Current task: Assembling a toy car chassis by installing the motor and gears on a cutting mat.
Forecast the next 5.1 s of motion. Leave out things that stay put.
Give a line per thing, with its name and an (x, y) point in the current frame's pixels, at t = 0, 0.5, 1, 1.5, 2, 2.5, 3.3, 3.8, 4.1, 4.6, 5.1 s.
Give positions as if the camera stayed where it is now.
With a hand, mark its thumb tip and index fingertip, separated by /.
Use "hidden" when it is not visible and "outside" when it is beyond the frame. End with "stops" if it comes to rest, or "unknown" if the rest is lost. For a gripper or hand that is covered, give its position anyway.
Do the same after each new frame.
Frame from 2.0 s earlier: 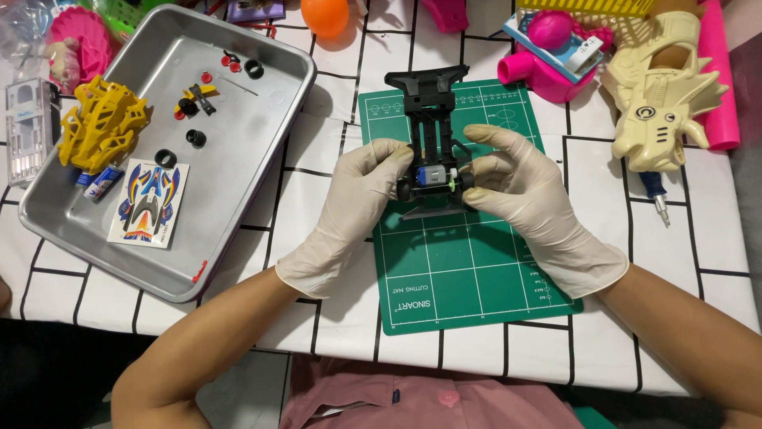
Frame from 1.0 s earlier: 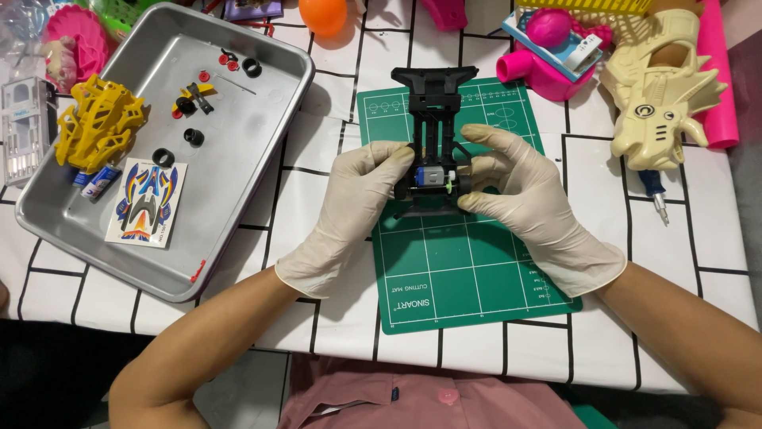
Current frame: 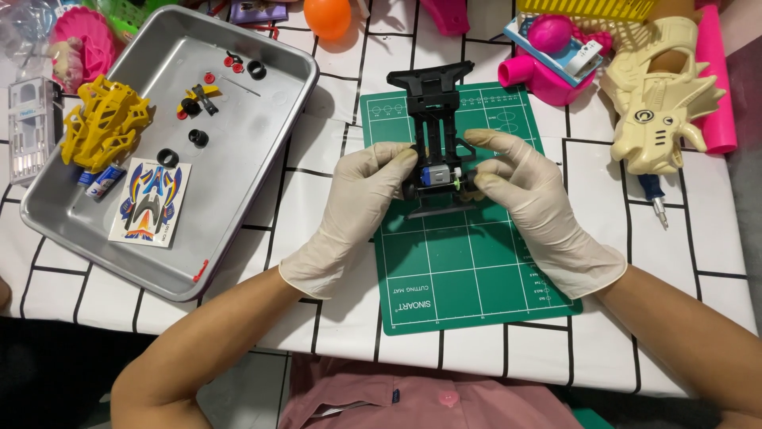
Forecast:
black toy car chassis with motor: (436, 141) (459, 179) (468, 192) (456, 188) (443, 204) (449, 206) stops
thin metal axle rod: (243, 87) (243, 87) (243, 87) (243, 87) (243, 87) hidden hidden (475, 154) (478, 163) hidden hidden
small black wheel: (198, 138) (198, 138) (198, 138) (198, 138) (198, 138) (198, 138) (198, 138) (198, 138) (198, 138) (198, 138) (272, 143)
left hand: (410, 153)/(417, 157) (436, 187)/(444, 190) (451, 205)/(462, 205) (435, 196)/(452, 197) (420, 206)/(416, 193) (230, 89)/(247, 67) (304, 76)/(308, 74) (471, 169)/(474, 157) (477, 176)/(477, 168) (204, 98)/(210, 92) (202, 142)/(196, 124)
right hand: (473, 176)/(472, 134) (484, 170)/(520, 95) (477, 177)/(488, 124) (478, 170)/(487, 120) (458, 186)/(454, 149) (483, 174)/(471, 155) (491, 170)/(482, 149) (484, 171)/(487, 146) (487, 166)/(491, 156) (505, 147)/(504, 139) (507, 148)/(504, 145)

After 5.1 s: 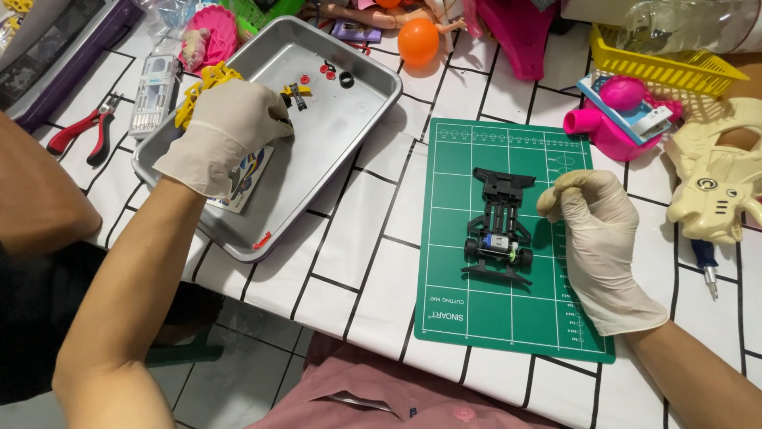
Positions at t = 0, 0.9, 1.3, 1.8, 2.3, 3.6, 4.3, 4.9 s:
small black wheel: (350, 145) (499, 182) (504, 200) (503, 207) (503, 208) (504, 214) stops
left hand: (287, 132)/(285, 116) (503, 183)/(517, 163) (501, 202)/(518, 183) (504, 214)/(517, 192) (503, 216)/(514, 193) (500, 220)/(514, 203) (501, 219)/(506, 209) (506, 227)/(515, 208)
right hand: (566, 187)/(562, 184) (531, 201)/(529, 193) (525, 207)/(522, 204) (520, 214)/(516, 210) (518, 215)/(517, 209) (518, 216)/(515, 214) (518, 219)/(512, 218) (516, 220)/(514, 221)

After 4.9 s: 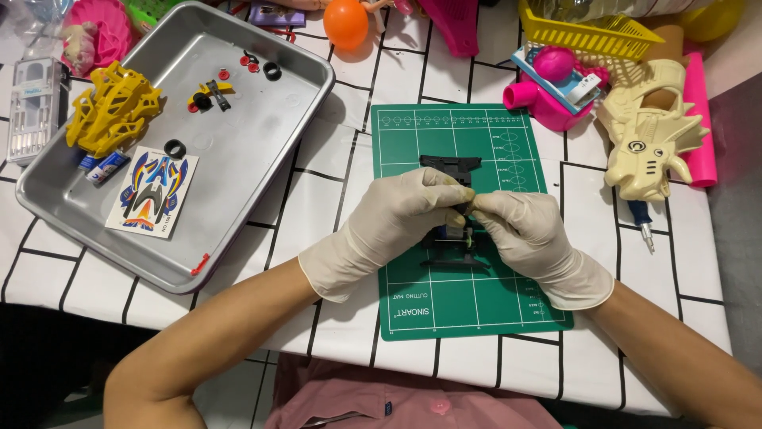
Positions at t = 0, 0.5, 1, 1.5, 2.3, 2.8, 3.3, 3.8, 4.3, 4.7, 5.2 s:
left hand: (466, 215)/(472, 194) (457, 202)/(460, 178) (463, 207)/(469, 190) (463, 210)/(472, 193) (465, 211)/(470, 191) (468, 212)/(468, 195) (468, 221)/(479, 170) (463, 220)/(472, 203) (463, 212)/(467, 193) (466, 222)/(477, 207) (464, 212)/(469, 192)

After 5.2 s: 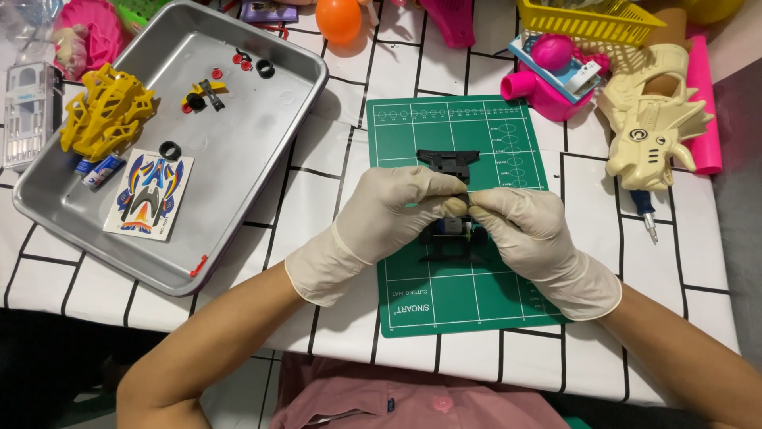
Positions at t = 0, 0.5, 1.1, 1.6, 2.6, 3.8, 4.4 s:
left hand: (461, 207)/(465, 186) (461, 206)/(473, 186) (459, 199)/(484, 183) (467, 219)/(470, 197) (463, 215)/(473, 197) (459, 203)/(466, 180) (460, 191)/(467, 166)
right hand: (473, 205)/(471, 203) (474, 203)/(473, 195) (471, 205)/(466, 213) (472, 213)/(471, 208) (472, 209)/(469, 207) (476, 202)/(475, 199) (475, 187)/(475, 176)

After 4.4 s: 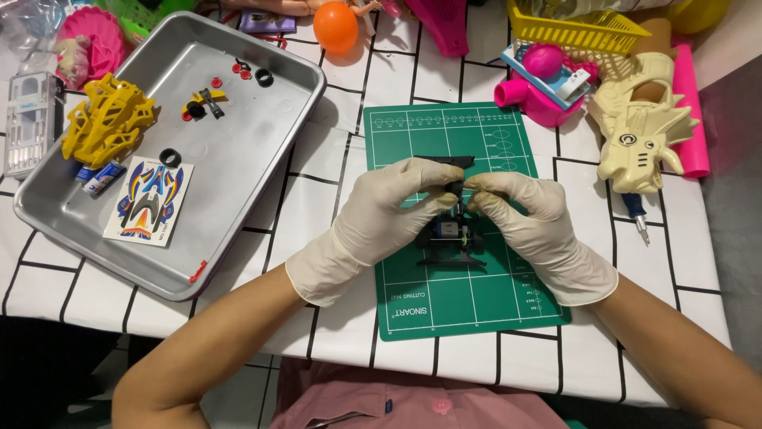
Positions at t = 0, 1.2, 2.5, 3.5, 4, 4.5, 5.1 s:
small black wheel: (455, 188) (456, 203) (458, 224) (472, 211) (465, 214) (464, 221) (466, 230)
left hand: (455, 195)/(461, 171) (456, 209)/(459, 188) (462, 237)/(461, 207) (475, 222)/(486, 190) (473, 226)/(474, 203) (465, 227)/(466, 211) (469, 228)/(470, 212)
right hand: (470, 192)/(470, 181) (470, 203)/(467, 203) (471, 218)/(465, 220) (488, 207)/(477, 217) (473, 217)/(468, 225) (474, 215)/(467, 220) (474, 225)/(468, 236)

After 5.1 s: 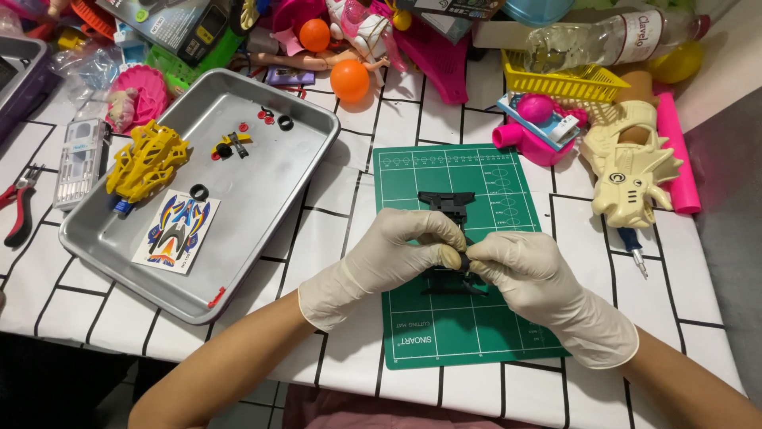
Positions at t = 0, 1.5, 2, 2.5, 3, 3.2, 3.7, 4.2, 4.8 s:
small black wheel: (463, 260) (461, 239) (458, 242) hidden hidden hidden (463, 248) (459, 237) (459, 241)
left hand: (466, 258)/(467, 244) (466, 254)/(463, 224) (457, 245)/(458, 232) (462, 246)/(454, 244) (460, 249)/(456, 242) (458, 246)/(455, 235) (462, 254)/(466, 236) (457, 243)/(464, 224) (462, 248)/(462, 226)
right hand: (471, 255)/(466, 266) (474, 239)/(471, 242) (470, 240)/(467, 245) (473, 244)/(464, 235) (468, 250)/(465, 244) (470, 247)/(465, 236) (474, 255)/(476, 250) (476, 250)/(463, 243) (476, 242)/(472, 246)

